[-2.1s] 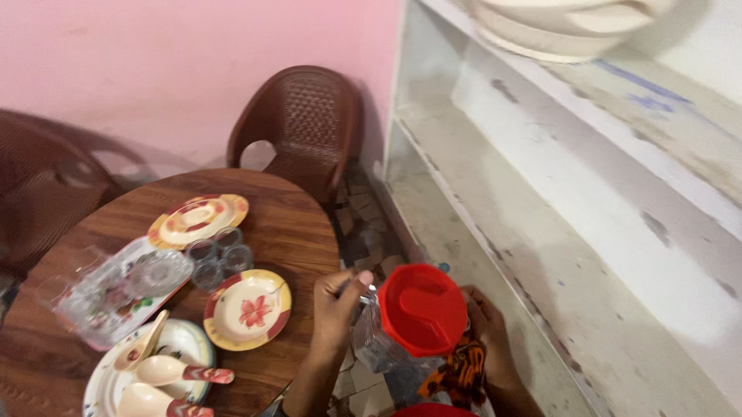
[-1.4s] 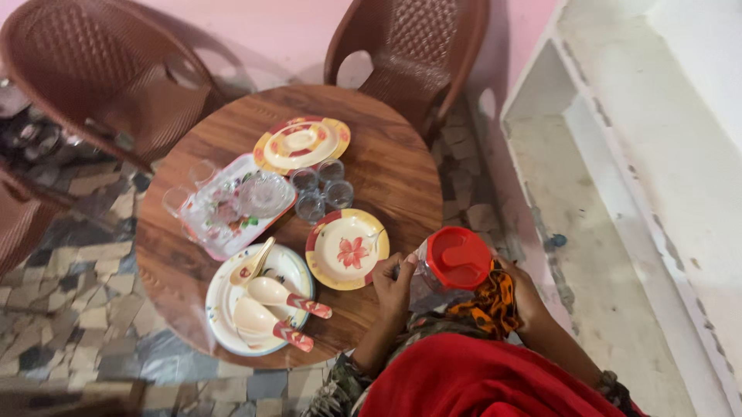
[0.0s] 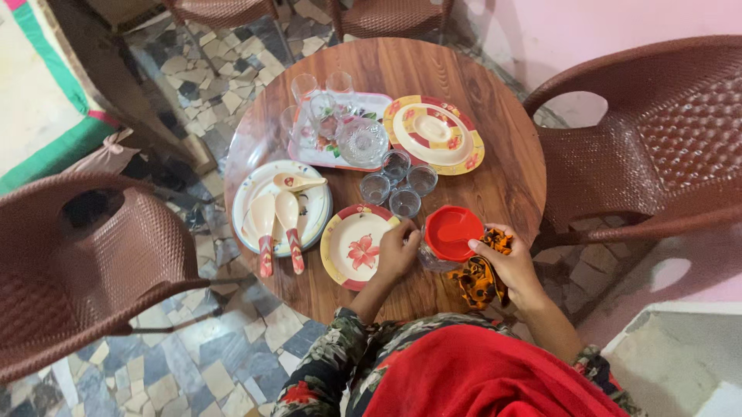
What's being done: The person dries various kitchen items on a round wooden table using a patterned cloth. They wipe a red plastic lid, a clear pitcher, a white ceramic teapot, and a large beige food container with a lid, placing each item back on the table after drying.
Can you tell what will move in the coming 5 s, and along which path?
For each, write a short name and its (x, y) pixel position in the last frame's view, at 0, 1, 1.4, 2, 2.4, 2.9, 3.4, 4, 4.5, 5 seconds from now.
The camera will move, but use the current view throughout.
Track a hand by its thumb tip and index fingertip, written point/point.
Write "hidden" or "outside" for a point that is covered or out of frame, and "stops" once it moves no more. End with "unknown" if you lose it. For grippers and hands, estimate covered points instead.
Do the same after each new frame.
red plastic lid: (453, 232) (461, 234) (424, 214) (364, 236) (329, 251) (323, 260) (324, 268) (300, 256) (283, 246) (296, 259)
orange and black patterned cloth: (481, 272) (493, 265) (514, 246) (384, 239) (327, 260) (346, 283) (383, 257) (293, 264) (282, 247) (336, 282)
left hand: (417, 232)/(415, 235) (461, 245)/(456, 220) (408, 216)/(401, 191) (346, 225)/(373, 207) (298, 231)/(333, 209) (271, 214)/(319, 207) (293, 265)/(329, 239) (281, 235)/(307, 232) (266, 226)/(288, 226) (302, 273)/(289, 271)
right hand: (474, 243)/(482, 227) (483, 243)/(482, 229) (522, 209)/(521, 206) (366, 286)/(371, 256) (316, 287)/(322, 259) (339, 278)/(339, 262) (386, 245)/(402, 237) (291, 292)/(284, 262) (277, 269)/(275, 243) (345, 260)/(352, 252)

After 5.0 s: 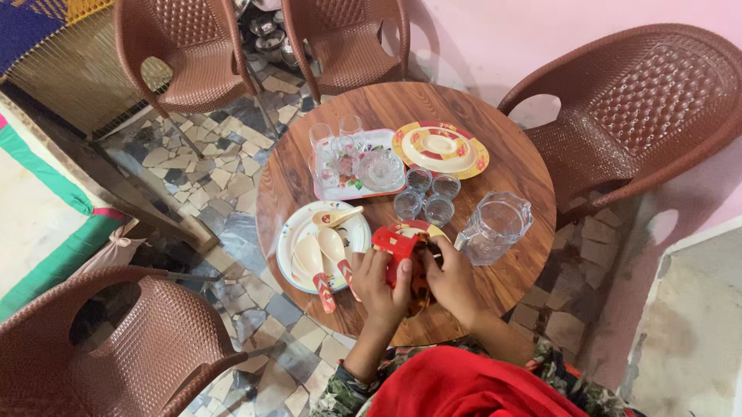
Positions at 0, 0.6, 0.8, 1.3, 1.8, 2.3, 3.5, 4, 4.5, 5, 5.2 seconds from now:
red plastic lid: (397, 249) (390, 238) (400, 232) (401, 267) (387, 273) (382, 249) (415, 252) (408, 246) stops
clear pitcher: (496, 227) (496, 227) (496, 227) (496, 227) (496, 227) (496, 227) (496, 227) (496, 227) (491, 211) (500, 195) (503, 195)
orange and black patterned cloth: (420, 276) (439, 287) (415, 238) (406, 243) (415, 270) (400, 296) (489, 307) (528, 264) (510, 198) (508, 202) (515, 198)
left hand: (407, 259)/(392, 262) (383, 239)/(382, 245) (383, 239)/(400, 240) (391, 251)/(397, 256) (365, 252)/(379, 261) (375, 255)/(387, 249) (407, 247)/(406, 256) (447, 226)/(443, 224) (480, 214)/(467, 208) (487, 201)/(477, 197) (490, 199)/(478, 196)
right hand: (425, 252)/(425, 245) (448, 252)/(427, 254) (416, 262)/(419, 243) (417, 269)/(407, 238) (414, 265)/(417, 252) (399, 285)/(390, 277) (499, 294)/(509, 281) (545, 245)/(559, 235) (527, 187)/(525, 179) (522, 210)/(502, 202) (521, 186)/(511, 175)

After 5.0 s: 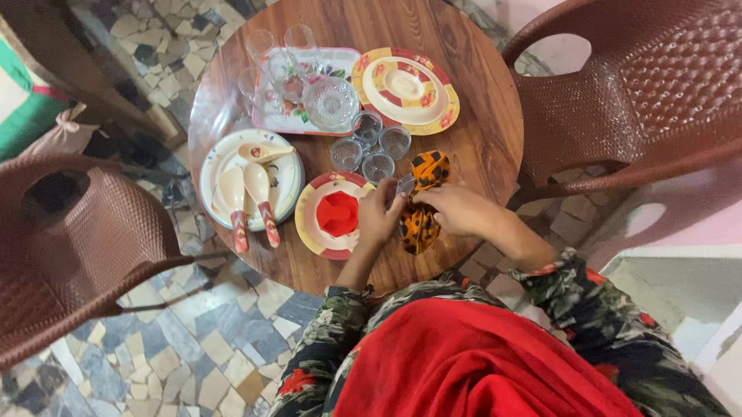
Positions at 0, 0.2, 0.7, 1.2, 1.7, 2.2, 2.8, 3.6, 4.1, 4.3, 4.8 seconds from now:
orange and black patterned cloth: (423, 203) (425, 203) (422, 199) (414, 198) (417, 203) hidden hidden hidden (424, 218) (420, 212) (411, 199)
left hand: (404, 194)/(397, 185) (405, 193)/(398, 184) (399, 190)/(391, 180) (400, 191)/(389, 178) (398, 189)/(388, 177) (397, 189)/(388, 175) (399, 192)/(393, 180) (405, 196)/(396, 183) (405, 194)/(403, 177) stops
right hand: (436, 216)/(417, 201) (438, 191)/(428, 175) (438, 251)/(414, 211) (428, 195)/(424, 187) (406, 195)/(410, 199) (420, 207)/(423, 211) (421, 212)/(429, 211) (422, 215)/(427, 213) (429, 212)/(430, 209) (433, 211)/(432, 208) (410, 211)/(412, 209)

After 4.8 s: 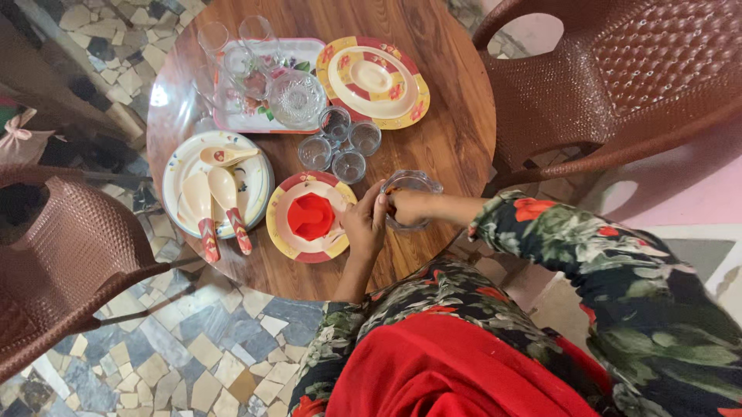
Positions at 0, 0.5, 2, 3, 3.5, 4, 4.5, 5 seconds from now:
clear pitcher: (409, 200) (410, 200) (412, 202) (402, 207) (403, 193) (402, 208) (409, 223) (419, 191)
orange and black patterned cloth: (392, 203) (397, 205) (397, 217) (494, 179) (456, 174) (424, 189) (432, 203) (441, 181)
left hand: (385, 195)/(383, 182) (383, 196)/(382, 184) (373, 191)/(374, 196) (362, 200)/(360, 199) (441, 212)/(425, 198) (422, 211)/(411, 208) (385, 206)/(389, 210) (440, 221)/(439, 201)
right hand: (391, 216)/(393, 213) (403, 219)/(403, 215) (388, 225)/(394, 202) (505, 186)/(497, 168) (473, 145)/(460, 148) (423, 173)/(417, 168) (434, 190)/(424, 185) (451, 172)/(437, 162)

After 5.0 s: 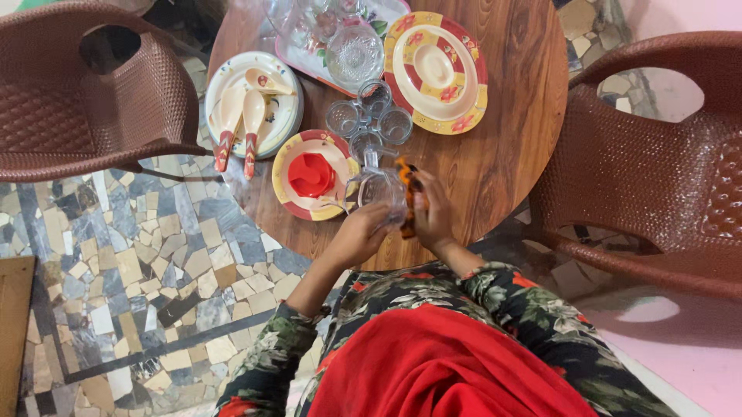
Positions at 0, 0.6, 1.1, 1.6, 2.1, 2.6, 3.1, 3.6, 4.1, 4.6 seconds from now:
red plastic lid: (311, 174) (311, 174) (311, 174) (311, 174) (311, 174) (311, 174) (311, 174) (311, 174) (309, 163) (423, 203)
clear pitcher: (381, 192) (368, 210) (375, 200) (391, 201) (397, 198) (402, 195) (411, 194) (429, 196) (442, 199) (442, 199)
orange and black patterned cloth: (407, 193) (406, 208) (415, 205) (395, 182) (450, 185) (434, 224) (430, 239) (443, 254) (426, 263) (413, 307)
left hand: (389, 229)/(397, 211) (371, 195)/(375, 202) (383, 230)/(380, 220) (399, 231)/(389, 223) (400, 230)/(395, 222) (403, 231)/(402, 225) (402, 234)/(402, 226) (331, 190)/(334, 170) (294, 171)/(302, 156) (391, 215)/(416, 208)
right hand: (418, 189)/(415, 173) (414, 207)/(412, 188) (424, 211)/(422, 184) (411, 182)/(395, 165) (457, 170)/(455, 167) (414, 231)/(435, 211) (411, 241)/(423, 228) (432, 246)/(444, 240) (419, 251)/(433, 251) (402, 299)/(421, 294)

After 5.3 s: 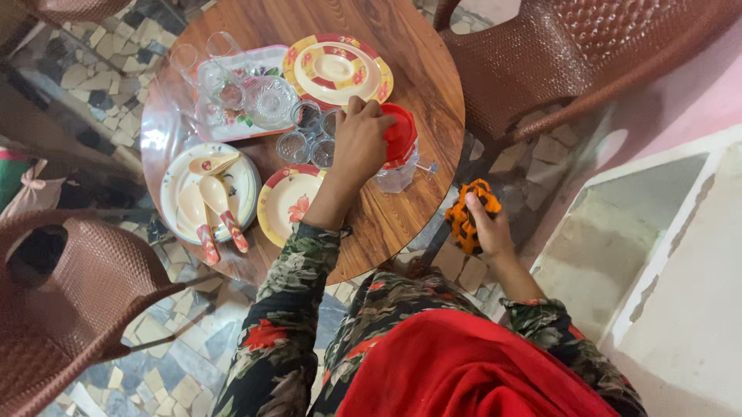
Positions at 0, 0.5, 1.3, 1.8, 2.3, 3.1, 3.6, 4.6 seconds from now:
red plastic lid: (392, 134) (386, 139) (371, 134) (372, 134) (372, 135) (373, 140) (378, 140) (388, 142)
orange and black patterned cloth: (471, 214) (453, 175) (399, 153) (397, 166) (395, 171) (400, 173) (450, 192) (418, 180)
left hand: (380, 141)/(393, 123) (369, 147)/(377, 120) (344, 122)/(344, 136) (351, 112)/(351, 124) (359, 112)/(356, 121) (363, 120)/(358, 122) (358, 127)/(359, 108) (386, 157)/(389, 130)
right hand: (469, 197)/(462, 200) (444, 164)/(446, 159) (390, 137)/(395, 139) (395, 138)/(398, 150) (394, 144)/(395, 154) (392, 150)/(402, 162) (438, 182)/(468, 164) (395, 179)/(429, 159)

